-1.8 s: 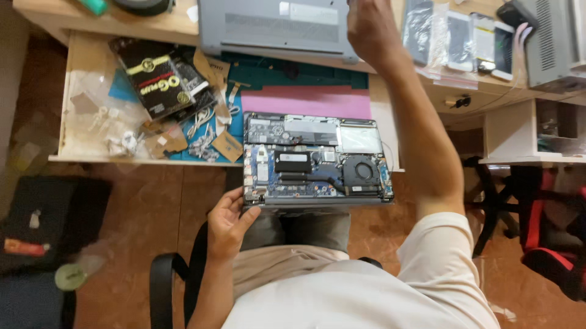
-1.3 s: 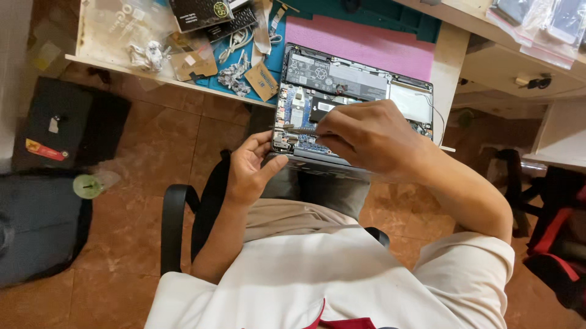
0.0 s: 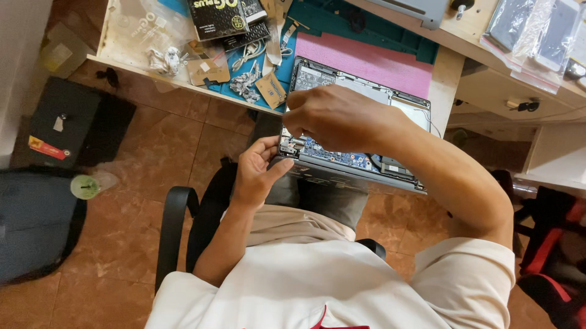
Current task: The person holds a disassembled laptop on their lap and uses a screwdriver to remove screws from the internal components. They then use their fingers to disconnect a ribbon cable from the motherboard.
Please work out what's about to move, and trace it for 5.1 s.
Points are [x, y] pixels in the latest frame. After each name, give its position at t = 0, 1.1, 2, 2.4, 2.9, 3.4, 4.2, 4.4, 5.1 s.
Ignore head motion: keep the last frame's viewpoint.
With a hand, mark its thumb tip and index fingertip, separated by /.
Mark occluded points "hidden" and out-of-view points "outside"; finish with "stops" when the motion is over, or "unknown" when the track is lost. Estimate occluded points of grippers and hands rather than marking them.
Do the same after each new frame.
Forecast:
small precision screwdriver: [299, 133] [299, 131] [301, 126] [300, 127] [306, 127] [322, 115] outside outside [376, 55]
right hand: [298, 131]/[300, 131] [295, 127]/[285, 106] [304, 125]/[284, 111] [301, 126]/[289, 110] [299, 130]/[293, 114] [321, 120]/[318, 113] outside outside unknown

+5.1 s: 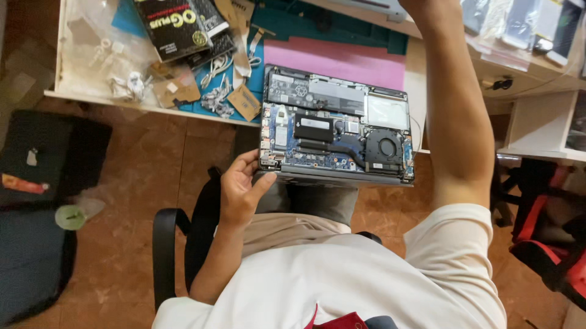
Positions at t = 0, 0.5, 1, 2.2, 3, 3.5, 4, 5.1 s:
small precision screwdriver: [345, 58] [289, 153] [365, 142] [450, 179] [431, 161] [433, 159] [435, 161] [440, 164]
left hand: [274, 174]/[262, 149] [273, 172]/[263, 146] [275, 171]/[264, 145] [265, 172]/[252, 148] [266, 170]/[249, 149] [267, 169]/[252, 148] stops

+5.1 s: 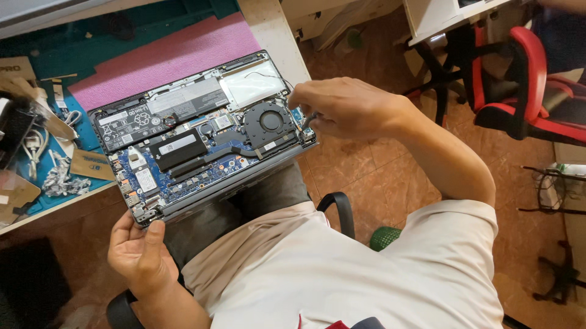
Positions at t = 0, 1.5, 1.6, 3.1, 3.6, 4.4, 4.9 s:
small precision screwdriver: [309, 119] [314, 118] [315, 117] hidden hidden [316, 68] [338, 122]
right hand: [318, 122]/[296, 109] [319, 125]/[303, 105] [315, 124]/[309, 110] unknown

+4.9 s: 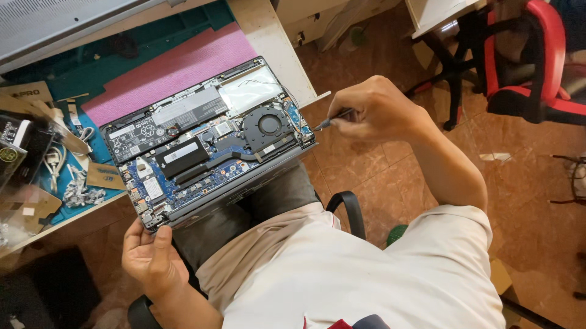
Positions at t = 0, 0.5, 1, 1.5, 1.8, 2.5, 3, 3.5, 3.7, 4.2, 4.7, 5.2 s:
small precision screwdriver: [333, 120] [331, 121] [329, 122] [313, 117] [320, 118] [317, 118] [317, 122] [323, 118] [320, 120] [322, 120] [326, 118] [310, 62]
left hand: [164, 228]/[143, 216] [164, 228]/[142, 216] [165, 228]/[143, 215] [165, 228]/[144, 215] [166, 227]/[144, 215] [165, 227]/[143, 215] [165, 227]/[144, 214] [165, 228]/[128, 209] stops
right hand: [337, 120]/[334, 120] [337, 120]/[335, 120] [338, 123]/[335, 121] [314, 120]/[319, 118] [325, 125]/[316, 120] [322, 117]/[318, 113] [314, 120]/[321, 110] [327, 117]/[316, 114] [321, 123]/[317, 114] [326, 121]/[318, 114] [331, 123]/[324, 116] [303, 69]/[313, 64]

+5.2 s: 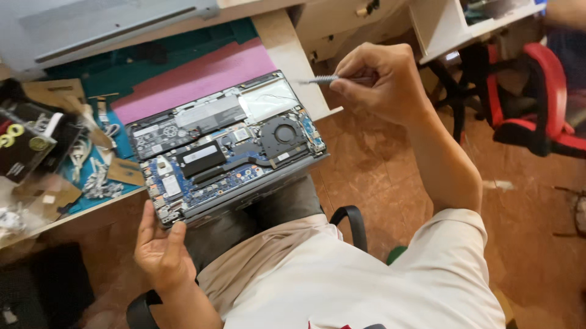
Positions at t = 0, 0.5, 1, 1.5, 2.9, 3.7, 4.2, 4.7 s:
small precision screwdriver: [333, 80] outside outside outside hidden hidden hidden hidden
left hand: [179, 225]/[147, 205] [181, 223]/[149, 201] [179, 222]/[149, 199] [179, 222]/[149, 200] [181, 222]/[148, 202] [178, 220]/[146, 201] [180, 224]/[150, 202] [155, 219]/[155, 204]
right hand: [326, 85]/[335, 81] outside outside outside outside unknown

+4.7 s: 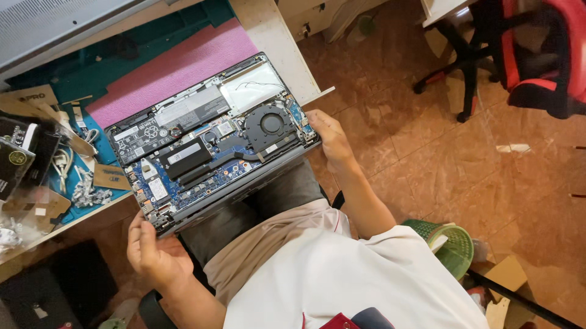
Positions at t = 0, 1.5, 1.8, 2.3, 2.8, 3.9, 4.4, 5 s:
open laptop with exposed motherboard: [214, 143] [207, 148] [206, 154] stops
left hand: [144, 225]/[144, 208] [132, 229]/[137, 207] [131, 230]/[136, 211] [131, 236]/[123, 222] [174, 254]/[140, 234] [176, 258]/[145, 235] [175, 256]/[143, 231] [169, 260]/[165, 259]
right hand: [310, 115]/[299, 122] [310, 126]/[301, 121] [308, 129]/[298, 125] [306, 130]/[296, 126] [310, 130]/[302, 124] [306, 133]/[297, 127] [313, 129]/[305, 124] [308, 136]/[301, 128]

